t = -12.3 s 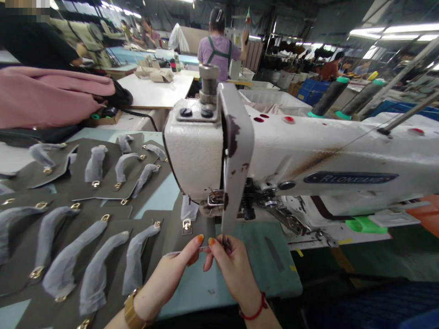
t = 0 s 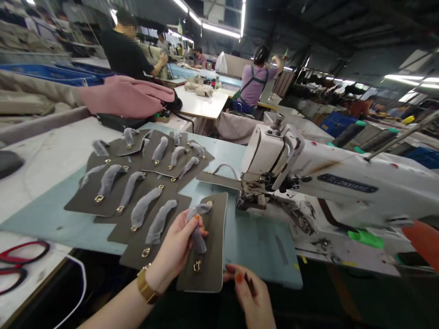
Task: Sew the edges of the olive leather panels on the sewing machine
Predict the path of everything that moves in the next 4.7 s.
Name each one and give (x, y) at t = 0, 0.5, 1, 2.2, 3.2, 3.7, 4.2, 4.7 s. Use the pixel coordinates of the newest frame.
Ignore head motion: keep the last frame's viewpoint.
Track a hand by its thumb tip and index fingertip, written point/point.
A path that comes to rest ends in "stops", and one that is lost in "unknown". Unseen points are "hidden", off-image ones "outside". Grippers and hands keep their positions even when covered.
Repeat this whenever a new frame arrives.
olive leather panel with wrapped handle: (204, 243) (193, 256) (204, 246) (225, 173) (229, 183) (229, 181) (227, 179) (218, 174)
small dark thread snips: (250, 284) hidden hidden (248, 209) (247, 210) (246, 221) (237, 234) (239, 234)
right hand: (240, 272)/(231, 268) outside/(175, 274) (172, 316)/(177, 281) (240, 200)/(237, 216) (240, 202)/(236, 217) (239, 211)/(233, 222) (232, 228)/(224, 235) (232, 227)/(228, 241)

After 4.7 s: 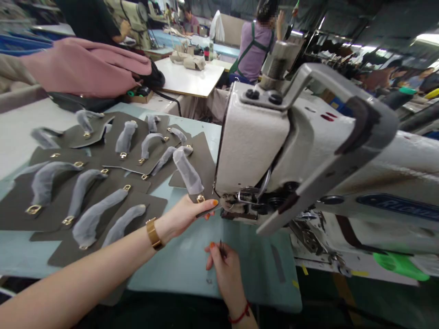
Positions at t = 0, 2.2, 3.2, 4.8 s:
olive leather panel with wrapped handle: (193, 174) (183, 223) (179, 222) (178, 209)
small dark thread snips: (223, 251) hidden (228, 241) (231, 240)
left hand: (216, 205)/(213, 206) (175, 92)/(150, 20) (204, 229)/(215, 208) (207, 217)/(212, 204)
right hand: (214, 242)/(208, 261) (204, 252)/(216, 235) (221, 229)/(216, 247) (222, 228)/(215, 253)

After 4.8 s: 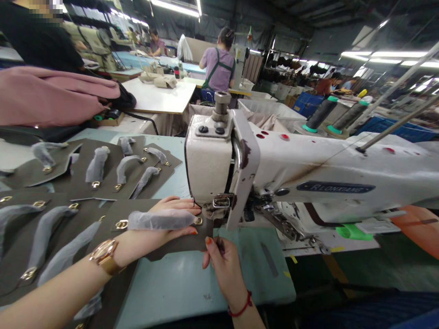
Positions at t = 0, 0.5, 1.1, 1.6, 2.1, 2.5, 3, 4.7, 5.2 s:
olive leather panel with wrapped handle: (163, 228) (166, 220) (174, 213) (168, 220) (169, 220) (168, 221) (167, 217) (167, 265) (201, 275)
small dark thread snips: (220, 246) (221, 232) (219, 228) (219, 228) (223, 229) (223, 229) (222, 252) (212, 230) (223, 227)
right hand: (210, 237)/(207, 263) (210, 224)/(210, 246) (210, 217)/(209, 241) (211, 215)/(206, 237) (212, 218)/(211, 237) (211, 219)/(211, 239) (211, 242)/(209, 260) (201, 221)/(199, 241) (210, 228)/(210, 235)

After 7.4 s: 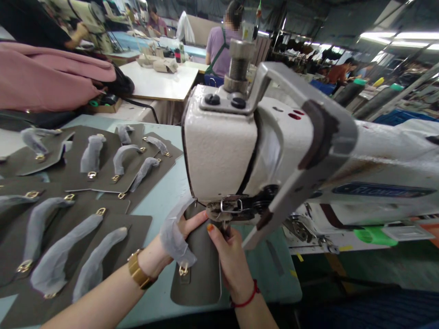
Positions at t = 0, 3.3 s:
small dark thread snips: (226, 232) (212, 250)
right hand: (211, 226)/(205, 225) (205, 242)/(193, 264)

